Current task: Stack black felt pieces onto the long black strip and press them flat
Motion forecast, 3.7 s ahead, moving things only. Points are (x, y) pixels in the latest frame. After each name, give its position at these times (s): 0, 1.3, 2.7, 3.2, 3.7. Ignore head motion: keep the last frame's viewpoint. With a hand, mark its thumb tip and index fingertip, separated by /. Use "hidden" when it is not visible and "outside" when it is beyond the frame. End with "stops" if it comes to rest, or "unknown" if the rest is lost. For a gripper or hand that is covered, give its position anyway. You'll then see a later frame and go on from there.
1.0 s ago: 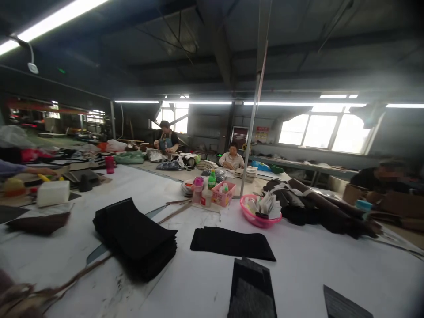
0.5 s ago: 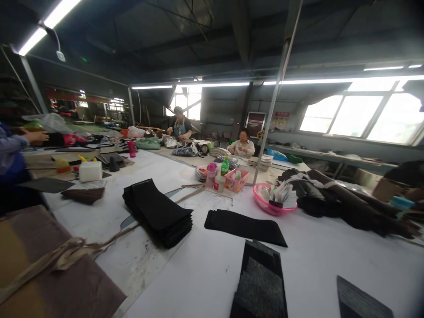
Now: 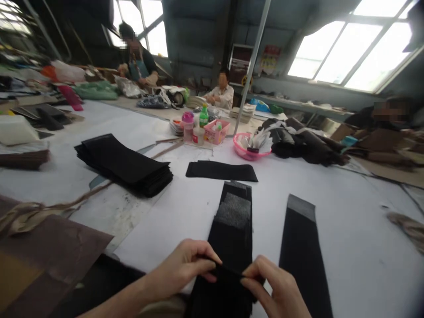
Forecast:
black felt strip: (224, 296) (227, 306) (236, 277) (250, 226) (260, 204)
left hand: (219, 266)/(221, 268) (220, 252)/(220, 255) (222, 252)/(221, 259) unknown

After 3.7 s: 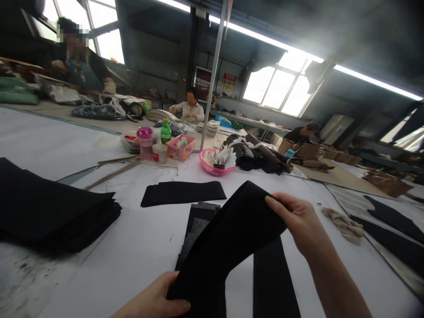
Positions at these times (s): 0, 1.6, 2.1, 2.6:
black felt strip: (222, 243) (183, 192) (182, 191) (184, 196)
left hand: (194, 311)/(201, 296) (159, 187)/(154, 185) unknown
right hand: (266, 200)/(260, 202) (223, 187)/(224, 189) (224, 199)/(225, 196) outside

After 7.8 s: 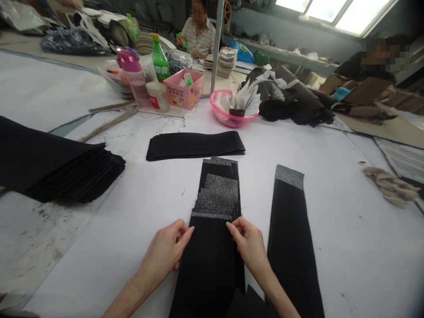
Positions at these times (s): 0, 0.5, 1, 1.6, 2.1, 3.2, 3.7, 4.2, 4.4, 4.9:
black felt strip with gray end: (205, 276) (206, 267) (207, 265) (207, 266) (206, 271) (207, 271) (206, 273) (207, 278) (207, 283) (206, 284)
left hand: (194, 229)/(185, 243) (195, 229)/(185, 244) (195, 230)/(185, 244) (195, 229)/(185, 244) (193, 228)/(185, 243) (196, 229)/(185, 244) (190, 229)/(201, 214) (198, 231)/(212, 220) (199, 233)/(212, 221) (200, 230)/(211, 217)
right hand: (230, 223)/(233, 235) (231, 223)/(234, 233) (231, 222)/(234, 233) (229, 221)/(233, 232) (229, 220)/(233, 231) (230, 221)/(233, 231) (230, 222)/(234, 230) (232, 223)/(235, 226) (234, 221)/(235, 223) (222, 228)/(216, 219)

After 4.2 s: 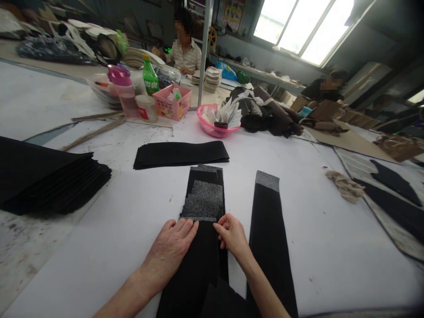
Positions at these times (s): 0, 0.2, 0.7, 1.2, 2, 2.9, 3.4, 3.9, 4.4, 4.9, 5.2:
black felt strip with gray end: (193, 276) (193, 279) (192, 280) (192, 280) (191, 283) (190, 284) (190, 282) (190, 282) (190, 280) stops
left hand: (185, 232)/(198, 222) (186, 234)/(198, 223) (187, 232)/(197, 219) (186, 231)/(198, 220) (190, 222)/(193, 222) (188, 224)/(194, 216) (184, 225)/(194, 216) (184, 225)/(192, 217) (185, 226)/(194, 217) (189, 227)/(200, 219) (191, 227)/(202, 218)
right hand: (217, 224)/(219, 227) (218, 221)/(219, 223) (207, 228)/(202, 221) (207, 221)/(208, 218) (203, 219)/(205, 216) (202, 221)/(197, 219) (202, 223)/(196, 218) (203, 223)/(195, 218) (207, 221)/(203, 220) (210, 222)/(206, 221) (213, 223)/(209, 221)

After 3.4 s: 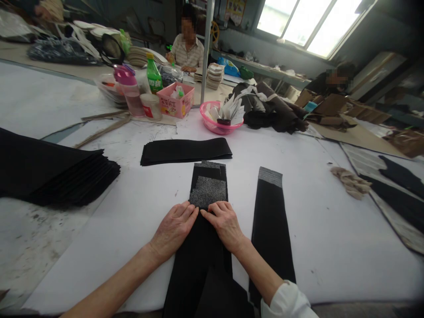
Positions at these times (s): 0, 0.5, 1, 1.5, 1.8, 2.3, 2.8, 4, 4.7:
left hand: (190, 218)/(199, 209) (189, 217)/(196, 210) (190, 218)/(199, 211) (195, 220)/(204, 213) (196, 220)/(206, 211) (199, 218)/(212, 211) (200, 218)/(214, 211) (200, 219)/(212, 212) (197, 219)/(204, 213)
right hand: (206, 216)/(200, 211) (207, 215)/(200, 211) (212, 213)/(207, 213) (214, 215)/(210, 214) (217, 216)/(213, 214) (220, 216)/(216, 214) (223, 218)/(218, 214) (217, 213)/(219, 214) (226, 216)/(223, 216)

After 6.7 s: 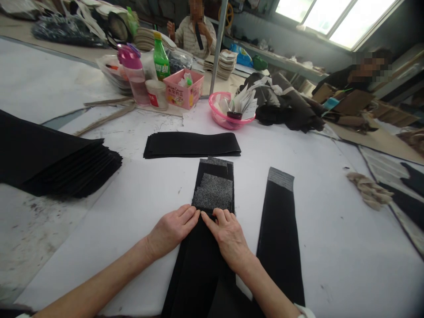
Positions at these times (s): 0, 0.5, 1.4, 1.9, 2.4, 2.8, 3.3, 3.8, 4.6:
black felt strip with gray end: (197, 270) (195, 270) (198, 277) (198, 294) (203, 311) (203, 317) outside outside (202, 316)
left hand: (191, 220)/(200, 213) (193, 221)/(200, 215) (188, 222)/(199, 215) (207, 226)/(207, 231) (202, 235)/(198, 241) (195, 239)/(189, 245) (215, 253)/(216, 255) (198, 247)/(198, 251) (201, 243)/(195, 250)
right hand: (213, 225)/(203, 212) (212, 223)/(203, 211) (213, 219)/(216, 216) (211, 227)/(215, 231) (232, 247)/(239, 252) (240, 251)/(243, 259) (238, 258)/(242, 270) (236, 264)/(233, 256) (237, 252)/(245, 262)

